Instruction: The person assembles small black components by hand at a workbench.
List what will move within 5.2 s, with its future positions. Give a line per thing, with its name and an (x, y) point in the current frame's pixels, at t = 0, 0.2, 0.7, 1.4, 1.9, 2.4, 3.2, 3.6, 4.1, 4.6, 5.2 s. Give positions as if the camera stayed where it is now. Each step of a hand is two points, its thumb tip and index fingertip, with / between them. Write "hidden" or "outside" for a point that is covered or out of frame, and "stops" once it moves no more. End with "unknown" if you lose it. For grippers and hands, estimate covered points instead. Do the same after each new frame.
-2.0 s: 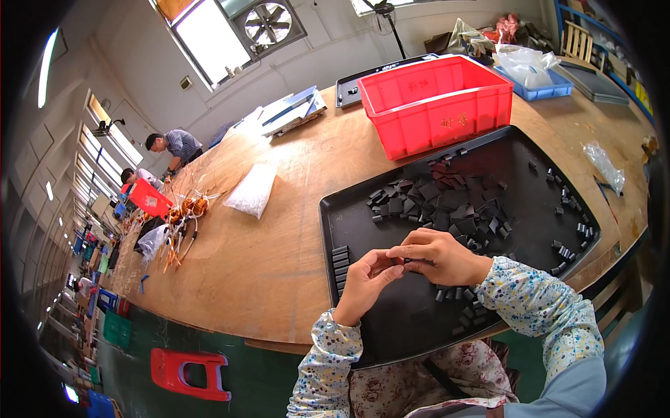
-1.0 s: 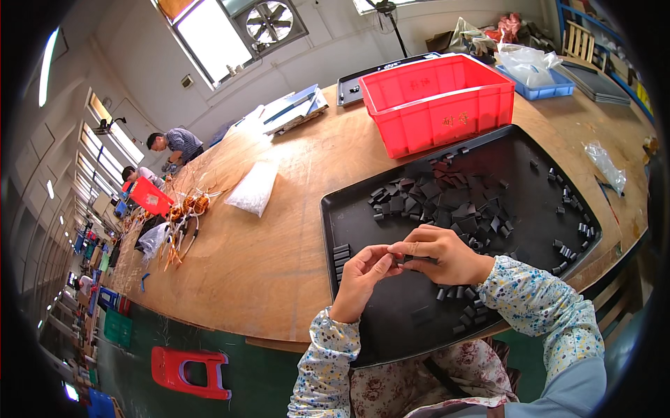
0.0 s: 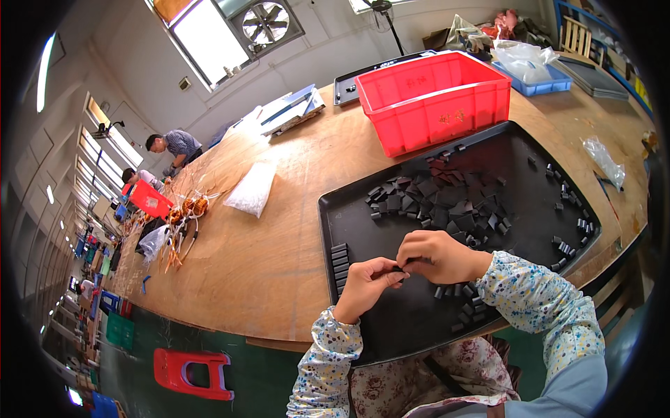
black wrapped tube component: (400, 271) (402, 272) (397, 273) (351, 240) (344, 241) (337, 242) stops
black square wrapping piece: hidden hidden (422, 254) (414, 261) (411, 264) (409, 259) (399, 251) (383, 261) (391, 262) (398, 264) (398, 267)
left hand: (402, 274)/(404, 267) (402, 276)/(405, 271) (396, 268)/(404, 263) (342, 234)/(349, 227) (340, 239)/(342, 230) (257, 271)/(292, 237) (320, 258)/(337, 228) (393, 266)/(396, 262) (401, 262)/(392, 266) (402, 272)/(398, 264) (400, 273)/(397, 263)
right hand: (408, 270)/(405, 264) (401, 264)/(404, 254) (405, 266)/(402, 261) (419, 269)/(407, 257) (421, 270)/(410, 262) (417, 265)/(407, 262) (406, 257)/(403, 245) (417, 253)/(416, 244) (435, 280)/(432, 278) (421, 263)/(416, 254) (406, 258)/(408, 251)

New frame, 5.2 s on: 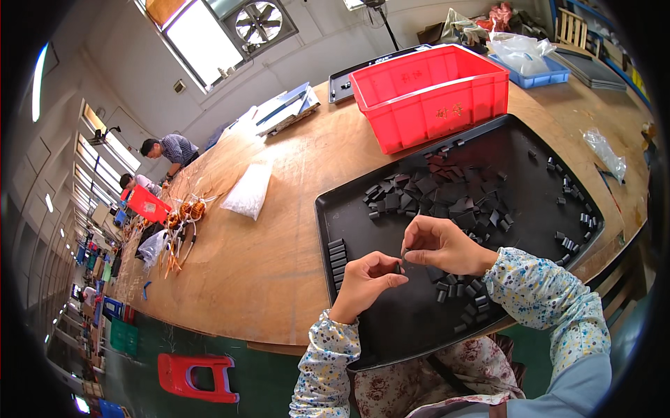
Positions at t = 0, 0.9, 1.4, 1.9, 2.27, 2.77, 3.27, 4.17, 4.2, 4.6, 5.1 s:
black square wrapping piece: (399, 268) (337, 235) stops
black square wrapping piece: (422, 318) (417, 313) (412, 298) (407, 283) (403, 273) (405, 269) (403, 266) stops
left hand: (401, 273)/(398, 263) (338, 231)/(342, 222) (355, 237)/(354, 217) (404, 265)/(394, 249) (405, 273)/(400, 268) (405, 270)/(400, 264) (408, 268)/(402, 260) (404, 277)/(402, 268) (404, 275)/(401, 266) stops
right hand: (407, 258)/(409, 251) (423, 327)/(409, 314) (425, 315)/(413, 303) (429, 306)/(422, 296) (406, 256)/(400, 251) (384, 216)/(376, 202) (420, 256)/(417, 243) (409, 266)/(399, 263) (408, 263)/(399, 259) (404, 259)/(402, 254) (405, 267)/(402, 262)

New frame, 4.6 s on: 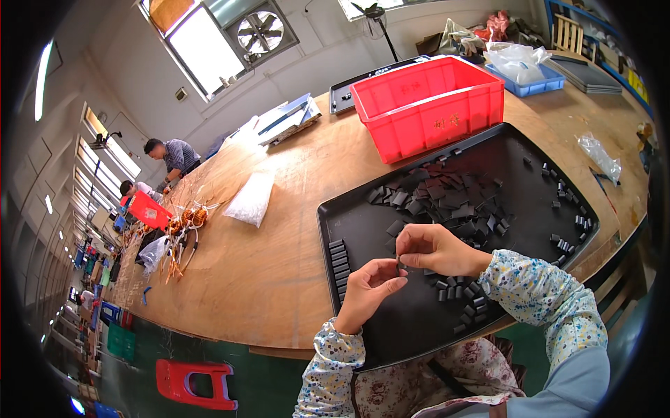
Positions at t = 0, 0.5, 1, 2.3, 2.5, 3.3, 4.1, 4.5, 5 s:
black square wrapping piece: (400, 269) (399, 267) (398, 266) (399, 273) (399, 273) (397, 277) (397, 276) (395, 279) (393, 284)
right hand: (403, 264)/(402, 259) (405, 271)/(402, 266) (399, 256)/(399, 257) (400, 266)/(398, 274) (400, 266)/(397, 274) (402, 271)/(398, 277) (399, 269)/(397, 278) (402, 276)/(401, 282) (405, 283)/(406, 287)

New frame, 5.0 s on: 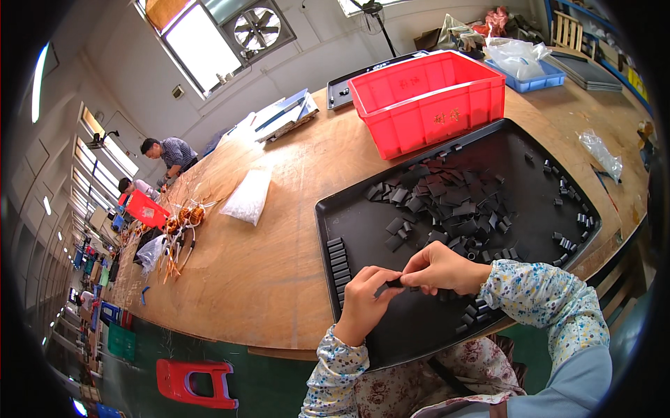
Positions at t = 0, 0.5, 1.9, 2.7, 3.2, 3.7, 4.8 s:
black square wrapping piece: (394, 283) (393, 274) hidden (385, 274) (388, 282) (398, 284) (339, 239)
left hand: (400, 290)/(398, 273) (400, 283)/(394, 259) (399, 287)/(396, 273) (382, 273)/(384, 260) (387, 282)/(390, 275) (395, 288)/(397, 277) (335, 240)/(339, 233)
right hand: (405, 282)/(406, 286) (401, 258)/(399, 266) (409, 276)/(401, 272) (400, 283)/(377, 262) (400, 281)/(389, 271) (400, 282)/(390, 268) (411, 281)/(394, 269)

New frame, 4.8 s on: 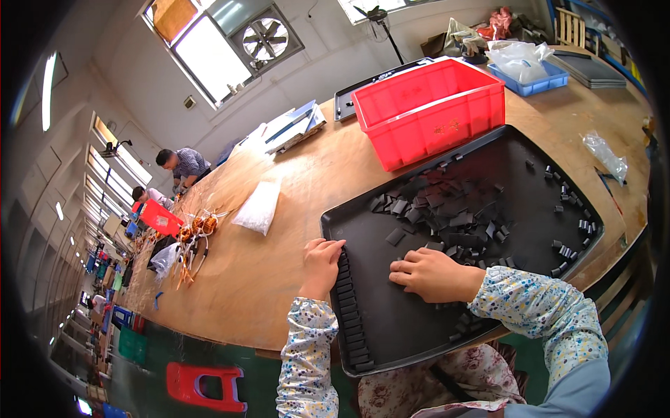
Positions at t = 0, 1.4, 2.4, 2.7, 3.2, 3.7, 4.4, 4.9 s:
black square wrapping piece: hidden (397, 282) (398, 285) (395, 288) (340, 244) hidden hidden hidden
left hand: (340, 250)/(344, 243) (399, 292)/(396, 283) (399, 296)/(398, 288) (394, 290)/(396, 282) (341, 237)/(339, 232) (359, 271)/(350, 264) (398, 259)/(398, 234) (395, 254)/(390, 245)
right hand: (411, 289)/(395, 278) (402, 271)/(404, 263) (401, 286)/(398, 279) (401, 285)/(398, 280) (400, 284)/(400, 278) (401, 280)/(401, 276) (417, 279)/(411, 267) (419, 253)/(418, 242)

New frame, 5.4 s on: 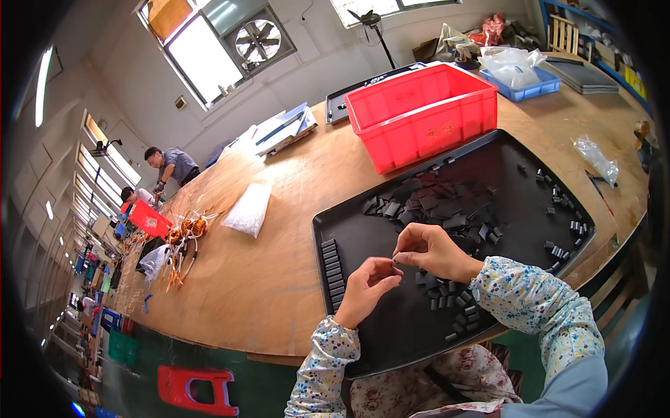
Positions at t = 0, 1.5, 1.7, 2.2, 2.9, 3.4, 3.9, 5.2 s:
black square wrapping piece: (395, 268) (332, 237) hidden hidden hidden hidden hidden hidden
black square wrapping piece: hidden hidden hidden hidden (406, 249) (382, 252) (396, 261) (401, 263)
left hand: (397, 276)/(394, 272) (332, 238)/(333, 234) (350, 236)/(350, 226) (400, 252)/(406, 242) (408, 259)/(405, 247) (389, 253)/(383, 258) (400, 267)/(396, 261) (401, 266)/(402, 260)
right hand: (399, 259)/(404, 251) (409, 274)/(406, 263) (430, 239)/(434, 228) (426, 244)/(421, 237) (411, 254)/(407, 239) (406, 277)/(406, 265) (405, 252)/(403, 247) (407, 262)/(405, 256)

